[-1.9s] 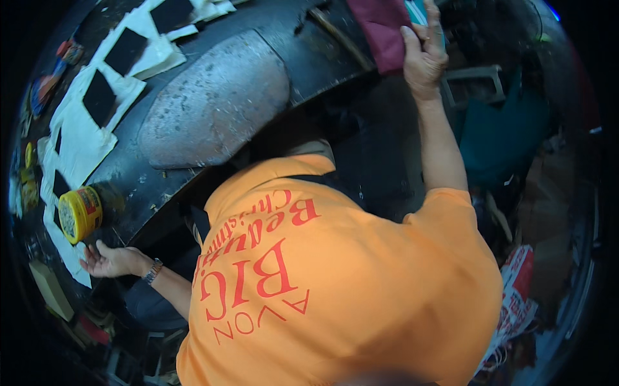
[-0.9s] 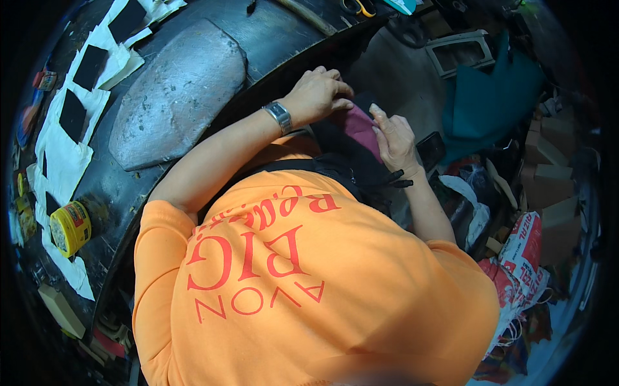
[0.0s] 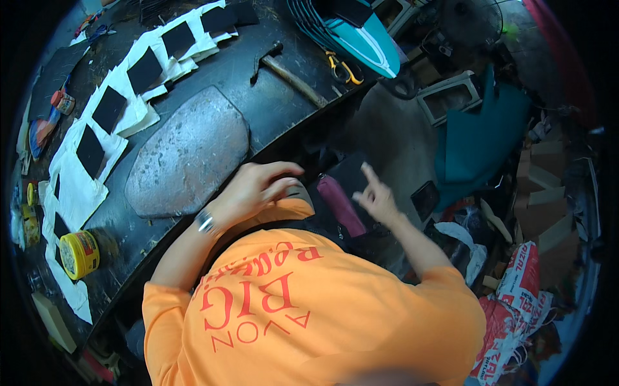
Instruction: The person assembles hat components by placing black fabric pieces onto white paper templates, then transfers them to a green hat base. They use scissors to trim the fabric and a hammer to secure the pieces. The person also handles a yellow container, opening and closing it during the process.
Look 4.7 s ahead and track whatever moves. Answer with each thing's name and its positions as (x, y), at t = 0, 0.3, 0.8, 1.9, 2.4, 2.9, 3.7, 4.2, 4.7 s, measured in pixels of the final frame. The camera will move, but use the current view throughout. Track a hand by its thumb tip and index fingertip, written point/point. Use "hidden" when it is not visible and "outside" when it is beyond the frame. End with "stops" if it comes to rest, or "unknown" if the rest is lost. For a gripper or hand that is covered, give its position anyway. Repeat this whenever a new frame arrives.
teal shell with black lining and white tape: (363, 37) (363, 37) (358, 33) (178, 134) (178, 134) (178, 136) (177, 147) (177, 145) (172, 143)
yellow and black scissors: (339, 66) (339, 66) (339, 66) (339, 66) (339, 66) (330, 51) (336, 75) (210, 167) (214, 150)
left hand: (291, 184)/(295, 174) (173, 180)/(175, 180) (154, 182)/(155, 182) (160, 208)/(143, 198) (152, 194)/(141, 181) (160, 193)/(152, 174) (161, 191)/(152, 178) (160, 186)/(157, 181) (145, 190)/(145, 178)
right hand: (360, 195)/(365, 164) (380, 63)/(403, 34) (389, 39)/(396, 14) (280, 54)/(275, 36) (351, 60)/(344, 39) (336, 53)/(330, 34) (344, 94)/(337, 63) (231, 187)/(214, 160) (228, 174)/(217, 144)

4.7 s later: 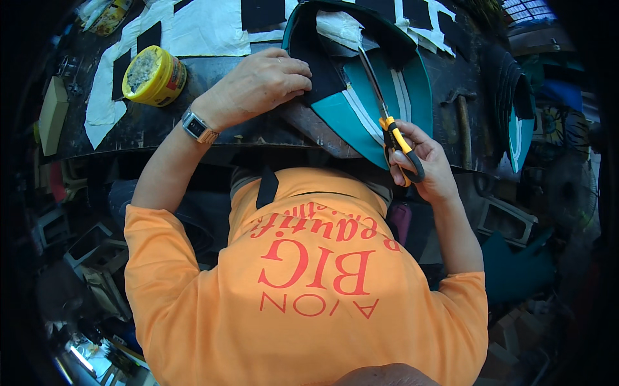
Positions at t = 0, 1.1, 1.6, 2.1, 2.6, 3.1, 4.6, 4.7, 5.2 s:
teal shell with black lining and white tape: (362, 83) (372, 67) (377, 67) (378, 67) (383, 72) (374, 77) (372, 82) stops
yellow and black scissors: (389, 125) (395, 97) stops
left hand: (296, 90)/(307, 81) (312, 78)/(294, 41) (310, 77)/(296, 41) (316, 84)/(296, 43) (314, 77)/(335, 43) (310, 75)/(320, 66) (337, 88)/(344, 74) (333, 92)/(346, 77) (343, 80)/(346, 70)
right hand: (390, 155)/(391, 121) (325, 102)/(335, 48) (316, 84)/(325, 41) (323, 83)/(325, 36) (329, 87)/(338, 47) (323, 128)/(298, 106) (312, 140)/(296, 131) (312, 141)/(296, 132) (314, 141)/(292, 137)

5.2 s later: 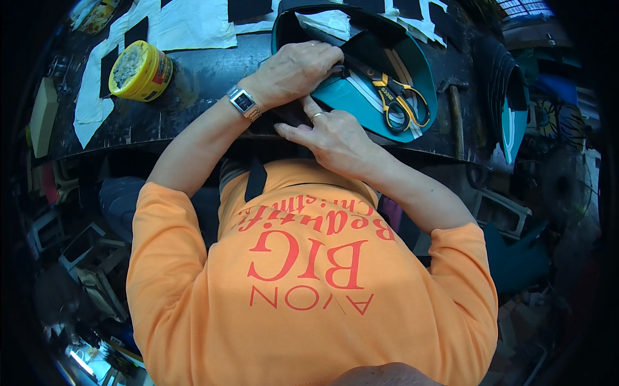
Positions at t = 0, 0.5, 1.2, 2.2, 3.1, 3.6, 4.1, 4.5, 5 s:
teal shell with black lining and white tape: (360, 71) (355, 75) (355, 73) (354, 74) (353, 74) (353, 76) (344, 84) (355, 90) (353, 88)
yellow and black scissors: (384, 85) (374, 93) (375, 92) (384, 133) (381, 130) (381, 131) (442, 110) (418, 77) hidden
left hand: (331, 69)/(334, 59) (325, 82)/(331, 68) (322, 80)/(332, 66) (318, 78)/(326, 68) (310, 90)/(321, 84) (310, 90)/(320, 84) (311, 96)/(319, 84) (372, 52)/(378, 40) (366, 30)/(380, 25)
right hand: (302, 132)/(279, 128) (389, 112)/(380, 90) (396, 118)/(384, 88) (413, 142)/(391, 127) (389, 153)/(387, 125) (381, 157)/(383, 122) (430, 137)/(440, 92) (428, 93)/(435, 67) (385, 36)/(389, 16)

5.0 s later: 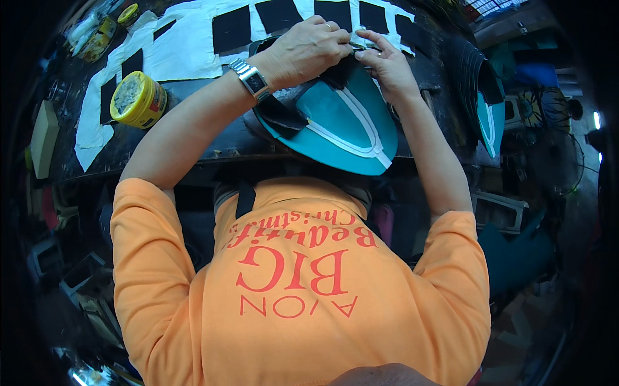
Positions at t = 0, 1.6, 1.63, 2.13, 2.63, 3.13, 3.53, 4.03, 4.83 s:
teal shell with black lining and white tape: (329, 106) (318, 114) (318, 114) (314, 121) (310, 120) (310, 119) (318, 121) stops
left hand: (335, 51)/(347, 44) (313, 52)/(328, 41) (311, 51)/(326, 41) (307, 51)/(308, 49) (316, 73)/(322, 64) (318, 81)/(319, 72) (318, 87)/(319, 84) (321, 93)/(328, 86) (320, 92)/(325, 86)
right hand: (353, 53)/(356, 34) (344, 57)/(345, 34) (342, 54)/(342, 32) (334, 58)/(337, 31) (335, 66)/(332, 38) (333, 66)/(334, 34) (334, 64)/(341, 32) (335, 76)/(339, 41) (397, 103)/(400, 82)

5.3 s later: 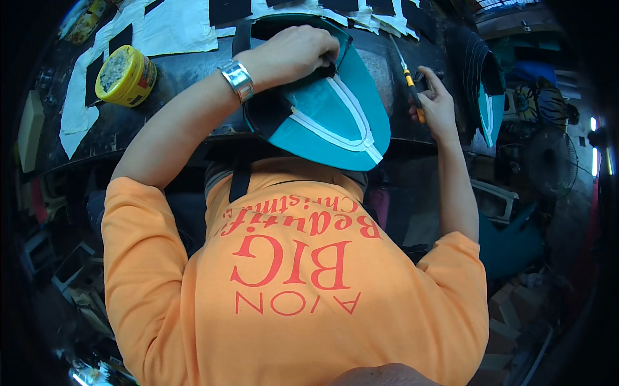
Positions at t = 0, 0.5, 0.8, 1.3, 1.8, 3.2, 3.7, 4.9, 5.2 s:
teal shell with black lining and white tape: (317, 95) (318, 83) (320, 83) (316, 85) (320, 91) (329, 43) stops
yellow and black scissors: (408, 77) (385, 91) (378, 93) (375, 94) (451, 106) stops
white cloth piece with black band: (416, 19) (416, 19) (416, 19) (416, 19) (416, 19) (458, 16) (493, 46) (356, 137) (336, 128)
left hand: (322, 59)/(328, 55) (326, 41)/(331, 39) (329, 38)/(332, 35) (328, 40)/(331, 38) (325, 65)/(360, 48) (259, 34)/outside (249, 8)/outside (316, 127)/(327, 107) (301, 122)/(295, 87)
right hand: (415, 97)/(417, 69) (404, 119)/(399, 77) (396, 120)/(381, 80) (399, 120)/(380, 84) (450, 122)/(466, 103) (481, 28)/(491, 19) (521, 58)/(532, 47) (394, 79)/(411, 31) (362, 123)/(382, 73)

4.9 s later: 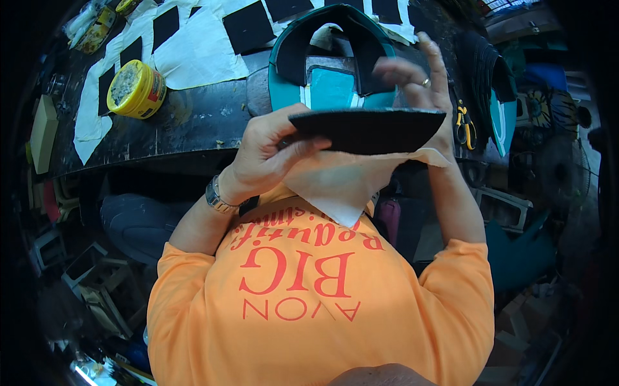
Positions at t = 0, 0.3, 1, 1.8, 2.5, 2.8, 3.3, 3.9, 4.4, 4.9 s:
white cloth piece with black band: (358, 154) (341, 143) (328, 119) (323, 118) (324, 109) (323, 110) (325, 114) (329, 113) stops
left hand: (320, 143)/(330, 123) (307, 136)/(301, 101) (297, 93)/(303, 86) (287, 111)/(290, 65) (288, 90)/(291, 53) (286, 90)/(285, 59) (286, 91)/(294, 77) (286, 94)/(290, 85) (283, 96)/(290, 88) (286, 89)/(290, 80)
right hand: (398, 93)/(415, 41) (369, 137)/(388, 85) (360, 103)/(355, 86) (367, 101)/(364, 79) (364, 91)/(357, 69) (363, 91)/(360, 67) (360, 94)/(364, 63) (378, 105)/(389, 80) (384, 102)/(398, 76) (376, 102)/(381, 72)

